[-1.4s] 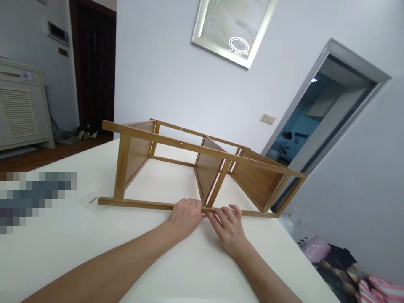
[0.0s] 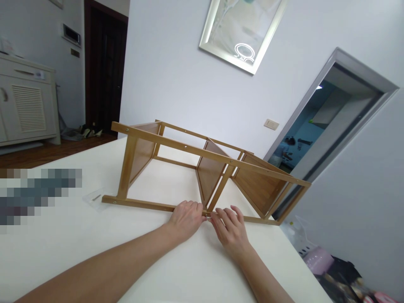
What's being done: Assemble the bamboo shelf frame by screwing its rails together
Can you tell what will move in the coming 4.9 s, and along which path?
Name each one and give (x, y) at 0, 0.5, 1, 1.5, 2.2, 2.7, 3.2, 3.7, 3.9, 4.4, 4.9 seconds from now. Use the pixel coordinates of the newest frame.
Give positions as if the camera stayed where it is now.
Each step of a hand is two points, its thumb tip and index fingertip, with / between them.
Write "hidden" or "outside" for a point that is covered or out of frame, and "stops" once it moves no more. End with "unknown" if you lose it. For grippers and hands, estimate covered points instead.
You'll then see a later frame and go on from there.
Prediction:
bamboo shelf frame: (210, 173) (209, 172) (211, 172) (213, 176) (230, 179) (225, 169) (222, 169) (222, 168) (222, 168) (224, 168) (212, 174)
small metal hex key: (208, 218) (209, 220) (206, 217) (206, 221) (243, 187) (238, 174) (234, 174) (234, 173) (235, 173) (235, 173) (257, 192)
left hand: (205, 214)/(199, 214) (204, 214)/(198, 214) (201, 214)/(198, 215) (199, 217)/(199, 220) (219, 200)/(222, 196) (228, 173)/(224, 170) (226, 172)/(223, 170) (227, 172)/(224, 171) (227, 172)/(224, 170) (227, 173)/(227, 167) (206, 214)/(212, 204)
right hand: (214, 218)/(210, 214) (212, 220)/(212, 219) (214, 221)/(208, 217) (212, 225)/(210, 230) (249, 192)/(243, 188) (245, 177)/(234, 175) (241, 178)/(234, 178) (239, 172)/(236, 178) (240, 175)/(237, 182) (241, 177)/(233, 178) (261, 198)/(257, 193)

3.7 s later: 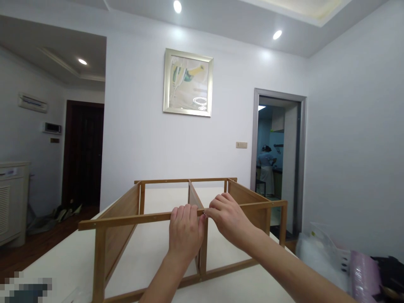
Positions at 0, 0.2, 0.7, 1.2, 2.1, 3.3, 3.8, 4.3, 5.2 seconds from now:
bamboo shelf frame: (196, 210) (195, 211) (196, 210) (196, 216) (187, 214) (172, 217) stops
small metal hex key: (205, 212) (206, 211) (205, 212) (228, 224) (234, 259) (240, 218) stops
left hand: (200, 213)/(199, 212) (200, 213)/(199, 212) (200, 214)/(200, 208) (201, 268)/(204, 252) (179, 249)/(185, 239) (235, 217)/(233, 212) stops
right hand: (209, 210)/(208, 217) (210, 212)/(210, 220) (211, 215)/(205, 217) (234, 227)/(227, 224) (238, 256)/(233, 260) (249, 220)/(240, 218) (245, 220)/(238, 219) (245, 218)/(237, 221) (239, 210)/(236, 218)

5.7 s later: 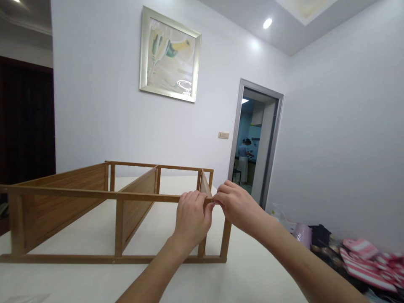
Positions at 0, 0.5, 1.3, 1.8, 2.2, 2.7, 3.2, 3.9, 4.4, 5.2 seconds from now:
small metal hex key: (213, 201) (214, 202) (207, 260) (205, 268) (207, 266) (206, 265) (205, 265) (206, 264) (206, 265) (208, 267)
left hand: (209, 201)/(210, 202) (209, 201)/(209, 200) (193, 259)/(196, 261) (196, 258)/(196, 261) (202, 263)/(196, 261) stops
right hand: (219, 198)/(216, 207) (221, 203)/(215, 201) (217, 259)/(207, 258) (214, 267)/(208, 272) (214, 265)/(207, 268) (214, 264)/(208, 268) (210, 266)/(207, 269) (217, 265)/(206, 268) (216, 265)/(207, 268) (212, 263)/(213, 272)

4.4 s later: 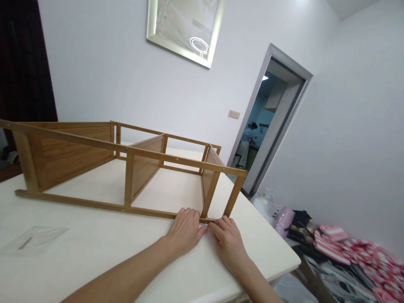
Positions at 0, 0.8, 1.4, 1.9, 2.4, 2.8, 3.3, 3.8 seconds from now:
small metal hex key: (208, 226) (210, 228) (208, 228) (208, 226) (223, 220) (229, 217) stops
left hand: (204, 224)/(199, 221) (205, 224)/(199, 222) (196, 220)/(199, 222) (196, 219)/(198, 222) (194, 220)/(199, 221) (192, 219)/(198, 223) (192, 220)/(199, 217) (135, 210)/(146, 208)
right hand: (217, 227)/(208, 228) (214, 226)/(213, 232) (212, 230)/(211, 237) (214, 229)/(208, 232) (225, 226)/(220, 223) (232, 219)/(228, 213) (228, 216)/(229, 214) (224, 211)/(224, 217)

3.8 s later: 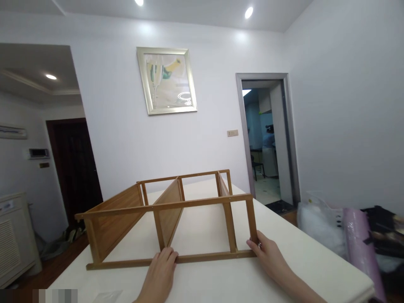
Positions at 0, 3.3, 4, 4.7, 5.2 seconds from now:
bamboo shelf frame: (169, 212) (220, 204) (205, 207) (196, 205) (197, 206)
small metal hex key: (259, 244) (242, 239) (165, 234) (155, 209) (153, 218)
left hand: (170, 260)/(179, 255) (165, 271)/(169, 276) (145, 251)/(147, 256) (156, 216)/(152, 217) (154, 218)/(152, 216)
right hand: (249, 238)/(252, 245) (236, 243)/(238, 241) (171, 237)/(165, 238) (163, 209)/(153, 209) (160, 217)/(153, 220)

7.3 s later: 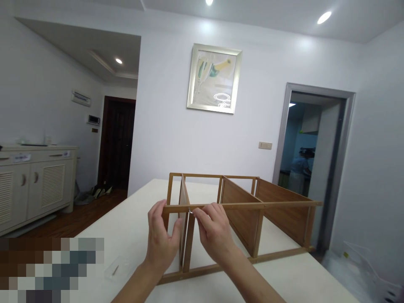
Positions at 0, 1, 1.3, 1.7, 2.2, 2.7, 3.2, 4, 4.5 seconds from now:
bamboo shelf frame: (240, 214) (235, 214) stops
small metal hex key: (192, 211) (189, 208) (188, 208) (178, 257) (182, 265) (178, 263) (179, 267) stops
left hand: (176, 217)/(166, 200) (171, 222)/(165, 220) (171, 222)/(164, 221) (168, 226)/(159, 215) (169, 263)/(175, 263) (171, 263)/(174, 266) (176, 268)/(174, 267) stops
right hand: (201, 214)/(193, 215) (196, 208)/(190, 210) (194, 207)/(188, 211) (188, 254)/(177, 257) (190, 266)/(182, 268) (186, 264)/(181, 269) stops

